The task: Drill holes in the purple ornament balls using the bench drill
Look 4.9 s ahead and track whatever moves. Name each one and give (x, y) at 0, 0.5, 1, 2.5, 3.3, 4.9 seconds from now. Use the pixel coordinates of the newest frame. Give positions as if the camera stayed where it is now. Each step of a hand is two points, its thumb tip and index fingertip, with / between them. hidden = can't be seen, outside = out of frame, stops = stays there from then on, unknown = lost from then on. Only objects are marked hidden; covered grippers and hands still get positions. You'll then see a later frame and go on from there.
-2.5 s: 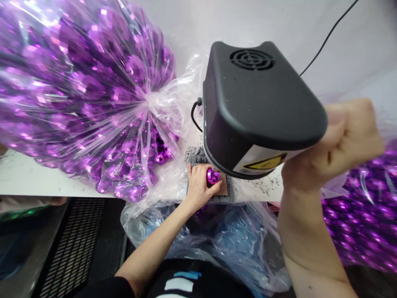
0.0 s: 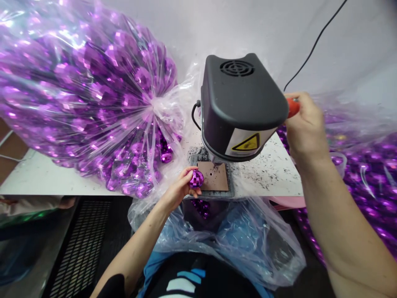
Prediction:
drill feed lever with red knob: (292, 107) (292, 106) (293, 106) (288, 103) (273, 175) (297, 132)
purple faceted ornament ball: (196, 179) (202, 171) (212, 171) stops
left hand: (194, 172)/(199, 169) (205, 172)/(201, 163) (216, 174)/(211, 164) (219, 175)/(214, 169) stops
right hand: (278, 100)/(273, 103) (271, 100)/(269, 100) (278, 102)/(273, 105) (272, 102)/(271, 107) (259, 167)/(256, 167) (267, 135)/(271, 136)

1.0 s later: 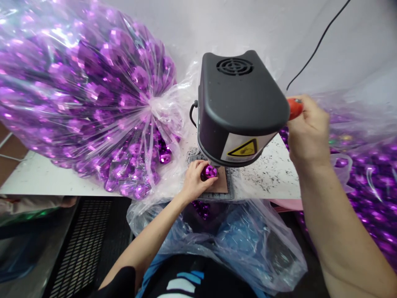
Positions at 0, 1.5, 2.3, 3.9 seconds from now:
drill feed lever with red knob: (295, 108) (288, 107) (272, 181) (299, 138)
right hand: (280, 102)/(274, 105) (272, 103)/(271, 108) (258, 171)/(256, 171) (267, 138)/(272, 139)

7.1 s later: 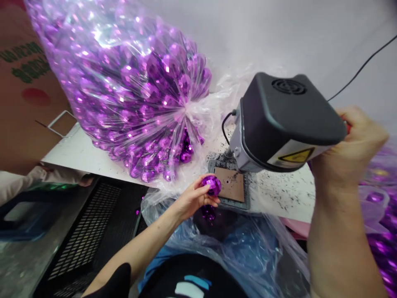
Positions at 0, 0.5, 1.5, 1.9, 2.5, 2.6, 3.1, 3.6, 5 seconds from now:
drill feed lever with red knob: (347, 127) (340, 128) (343, 127) (342, 127) (342, 128) (342, 128) (343, 169) (326, 192) (299, 204)
purple faceted ornament ball: (212, 186) (214, 184) (222, 176) (227, 177) (232, 178) (232, 179) (232, 180) stops
left hand: (208, 182)/(212, 176) (211, 180)/(217, 179) (227, 179)/(223, 171) (233, 183)/(228, 170) (240, 183)/(235, 172) (238, 183)/(234, 173) (238, 184)/(234, 179) stops
right hand: (312, 121)/(311, 127) (311, 117)/(313, 130) (312, 116)/(315, 130) (312, 116)/(315, 129) (313, 116)/(316, 129) (313, 116)/(315, 129) (314, 153)/(317, 157) (300, 177)/(304, 175) (283, 186)/(282, 184)

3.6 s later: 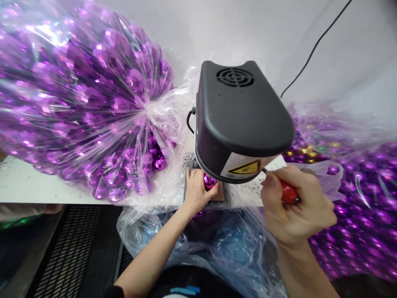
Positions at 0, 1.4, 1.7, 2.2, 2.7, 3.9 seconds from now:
drill feed lever with red knob: (288, 193) (268, 204) (267, 205) (297, 176) (292, 121) (296, 121)
purple faceted ornament ball: (210, 180) (209, 183) (209, 185) (209, 180) (202, 211) hidden
left hand: (216, 183)/(212, 179) (215, 184)/(211, 176) (214, 184)/(211, 180) (214, 183)/(210, 176) (212, 215)/(207, 197) (149, 165)/(136, 148)
right hand: (264, 177)/(267, 176) (252, 186)/(250, 184) (252, 187)/(249, 184) (267, 162)/(271, 159) (265, 108)/(273, 122) (265, 112)/(274, 121)

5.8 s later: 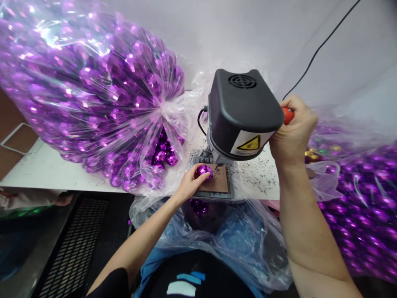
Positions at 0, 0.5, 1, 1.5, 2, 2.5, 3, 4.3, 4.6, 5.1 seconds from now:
drill feed lever with red knob: (287, 116) (287, 114) (290, 123) (284, 174) (277, 183) (273, 187) hidden (293, 116) stops
purple faceted ornament ball: (205, 173) (214, 172) (215, 173) (215, 173) (215, 174) (214, 175) (214, 175) hidden hidden hidden
left hand: (209, 172)/(207, 166) (222, 179)/(215, 168) (221, 177)/(216, 168) (220, 177)/(217, 168) (221, 179)/(218, 170) (221, 179)/(218, 171) (221, 179)/(218, 170) (192, 198)/(191, 184) (168, 156)/(169, 155) (165, 155)/(169, 155)
right hand: (267, 105)/(274, 118) (267, 103)/(274, 118) (270, 114)/(274, 125) (263, 163)/(265, 162) (258, 169)/(257, 169) (254, 173)/(253, 169) unknown

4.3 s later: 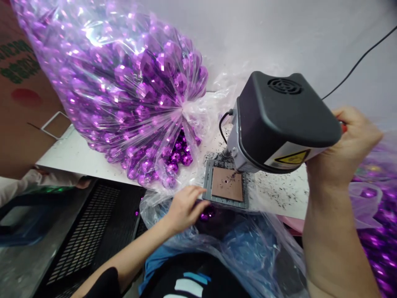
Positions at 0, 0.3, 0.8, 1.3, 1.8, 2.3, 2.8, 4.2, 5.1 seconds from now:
drill feed lever with red knob: (343, 128) (343, 128) (341, 127) (338, 126) (342, 128) (340, 126) (340, 126) hidden (302, 211)
purple faceted ornament ball: hidden hidden hidden (180, 157) (213, 185) (221, 175) (231, 180) stops
left hand: (206, 201)/(206, 186) (184, 155)/(184, 154) (183, 154)/(185, 154) (188, 162)/(183, 154) (217, 185)/(218, 181) (225, 175)/(221, 169) (237, 185)/(232, 174) stops

